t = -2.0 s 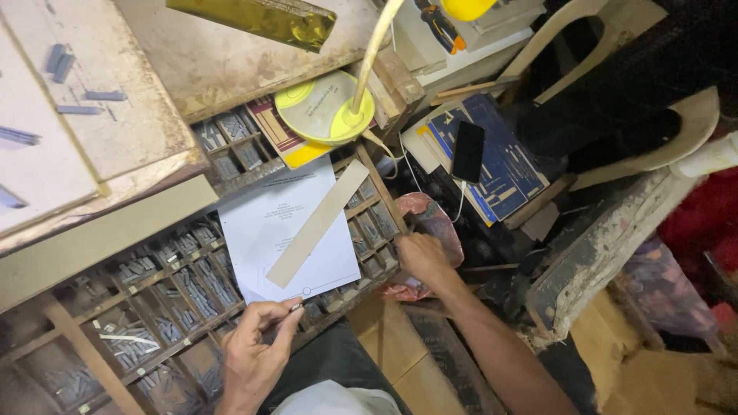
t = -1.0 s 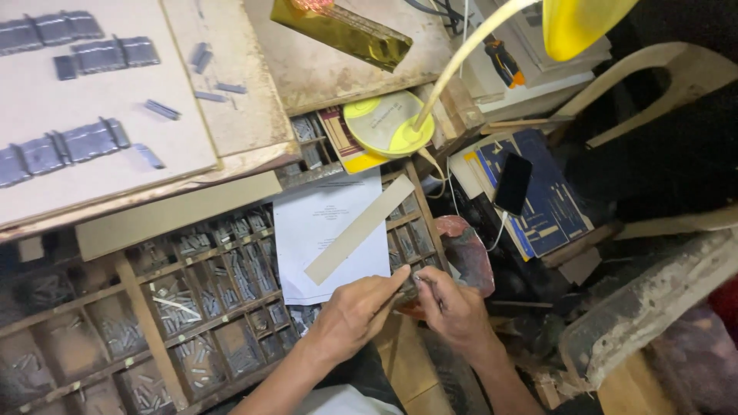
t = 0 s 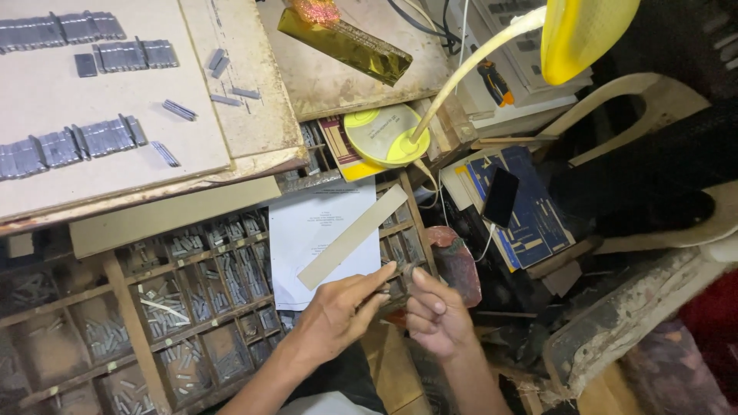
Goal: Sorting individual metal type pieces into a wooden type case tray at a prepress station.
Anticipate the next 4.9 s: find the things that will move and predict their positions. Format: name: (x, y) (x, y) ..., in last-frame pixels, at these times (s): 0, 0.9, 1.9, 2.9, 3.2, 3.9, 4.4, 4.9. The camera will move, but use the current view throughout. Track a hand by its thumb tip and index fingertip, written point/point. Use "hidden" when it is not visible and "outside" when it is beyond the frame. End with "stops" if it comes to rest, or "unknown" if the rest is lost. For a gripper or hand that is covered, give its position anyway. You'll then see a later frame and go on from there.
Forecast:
bunch of metal type pieces: (407, 272) (397, 272) (436, 277) hidden hidden hidden hidden hidden
left hand: (385, 300)/(394, 262) (375, 298)/(383, 258) (349, 305)/(353, 277) (350, 304)/(356, 289) (344, 302)/(348, 284) (280, 325)/(289, 283) (192, 289)/(197, 268) outside/(213, 261)
right hand: (415, 274)/(420, 280) (410, 273)/(400, 269) (436, 282)/(434, 277) (437, 301)/(422, 266) (444, 293)/(426, 266) (296, 119)/(291, 101) (264, 112)/(260, 108) (258, 234)/(250, 206)

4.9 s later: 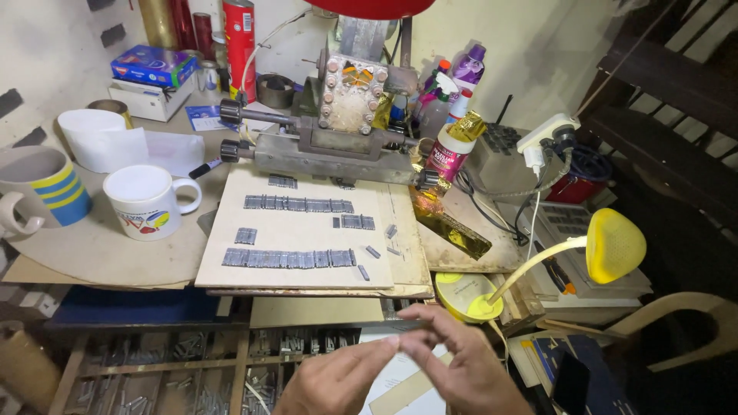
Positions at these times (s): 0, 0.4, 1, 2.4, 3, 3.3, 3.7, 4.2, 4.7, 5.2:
small stack of metal type pieces: (391, 231) (391, 231) (391, 231) (391, 231) (391, 307) (391, 352) (381, 367) (387, 368) (391, 370) (394, 375)
left hand: outside/(394, 340) outside/(385, 347) outside/(395, 338) (377, 339)/(384, 324) (362, 366)/(368, 342) (376, 370)/(374, 342) (382, 379)/(378, 344) (390, 377)/(386, 346) (393, 378)/(392, 347) (395, 384)/(395, 352)
right hand: (405, 337)/(400, 318) (401, 251)/(399, 256) (409, 319)/(400, 337) (408, 260)/(397, 256) (434, 299)/(425, 293) (398, 357)/(395, 341) (400, 370)/(394, 349) (400, 376)/(393, 369) (399, 378)/(394, 365) (401, 380)/(399, 373)

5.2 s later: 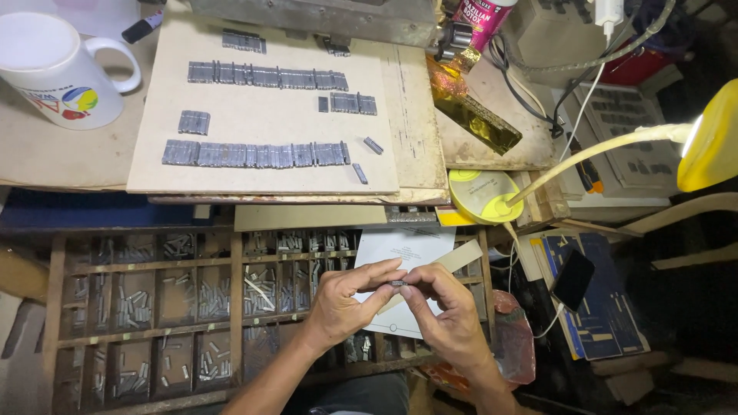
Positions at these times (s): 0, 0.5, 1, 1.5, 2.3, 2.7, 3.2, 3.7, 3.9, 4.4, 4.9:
small stack of metal type pieces: (397, 282) (405, 290) (411, 304) (417, 317) (420, 323) (426, 325) (426, 328) (422, 335) (411, 336) (394, 336) (394, 336)
left hand: (398, 292)/(399, 261) (407, 298)/(410, 270) (405, 311)/(408, 296) (416, 324)/(419, 301) (416, 331)/(420, 301) (423, 333)/(426, 306) (422, 335)/(427, 322) (418, 342)/(420, 323) (406, 346)/(409, 320) (394, 343)/(395, 320) (392, 343)/(395, 321)
right hand: (404, 291)/(402, 283) (455, 303)/(454, 295) (494, 354)/(492, 350) (476, 335)/(472, 327) (424, 331)/(424, 322) (441, 330)/(438, 322) (494, 344)/(494, 342) (447, 348)/(446, 341) (415, 347)/(416, 338) (404, 349)/(405, 333) (401, 348)/(399, 337)

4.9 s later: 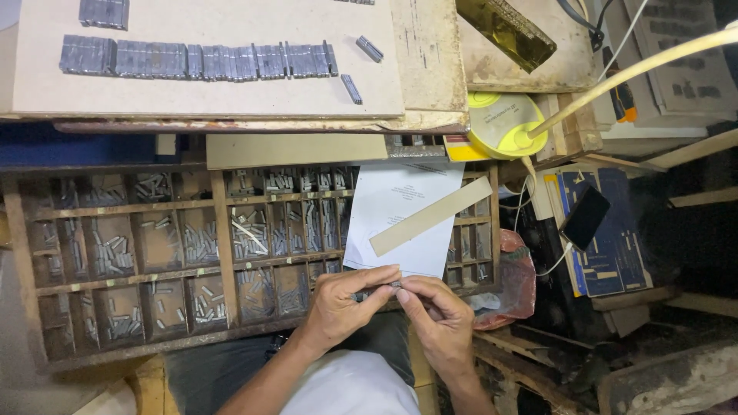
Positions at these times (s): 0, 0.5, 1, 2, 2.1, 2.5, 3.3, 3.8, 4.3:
small stack of metal type pieces: (395, 285) (395, 284) (394, 284) (394, 284) (395, 285) (394, 286) (492, 156) (485, 153) (483, 156)
left hand: (393, 291)/(396, 268) (396, 291)/(395, 268) (394, 292)/(395, 269) (395, 293)/(396, 267) (395, 293)/(396, 266) (391, 293)/(395, 267) (487, 164)/(496, 137) (480, 161)/(487, 136) (479, 165)/(481, 141)
right hand: (402, 296)/(401, 284) (405, 293)/(400, 279) (404, 292)/(399, 280) (403, 294)/(399, 281) (401, 295)/(400, 279) (399, 296)/(397, 282) (495, 169)/(504, 150) (489, 164)/(493, 146) (488, 165)/(489, 154)

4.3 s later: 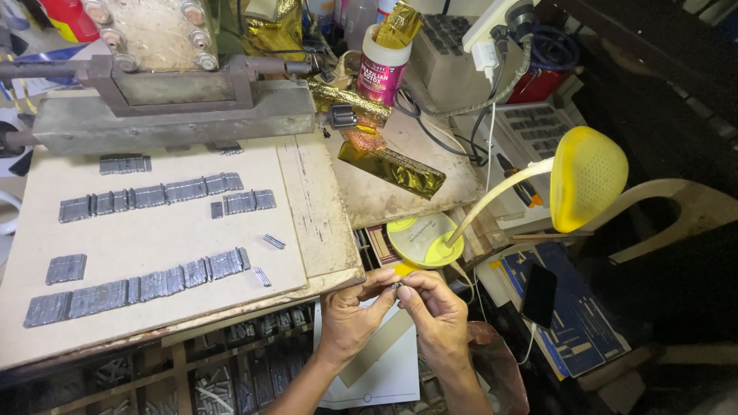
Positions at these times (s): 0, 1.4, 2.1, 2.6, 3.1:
left hand: (399, 291)/(393, 273) outside/(387, 400) outside/(308, 414) outside outside/(277, 397)
right hand: (402, 293)/(401, 283) outside (452, 387)/(450, 385) (450, 390)/(450, 381) (245, 299)/(257, 297)

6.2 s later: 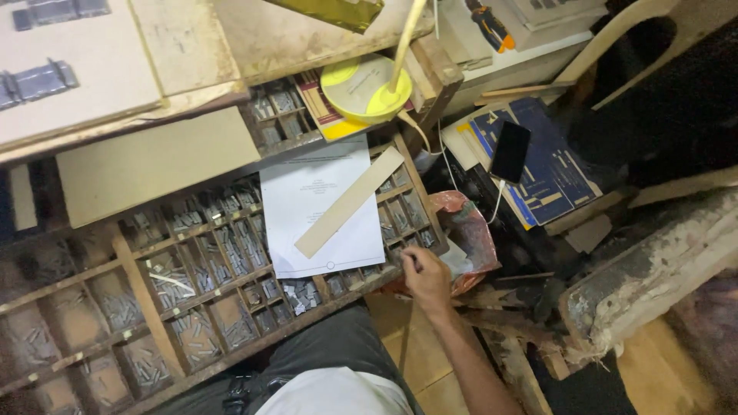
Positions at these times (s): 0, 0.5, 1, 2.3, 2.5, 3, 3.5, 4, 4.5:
right hand: (405, 255)/(405, 249) (417, 245)/(414, 238) (418, 257)/(411, 253) (429, 261)/(422, 253) (455, 255)/(448, 244) (429, 234)/(428, 231) (440, 232)/(433, 228) (455, 252)/(429, 233) (458, 260)/(429, 229)

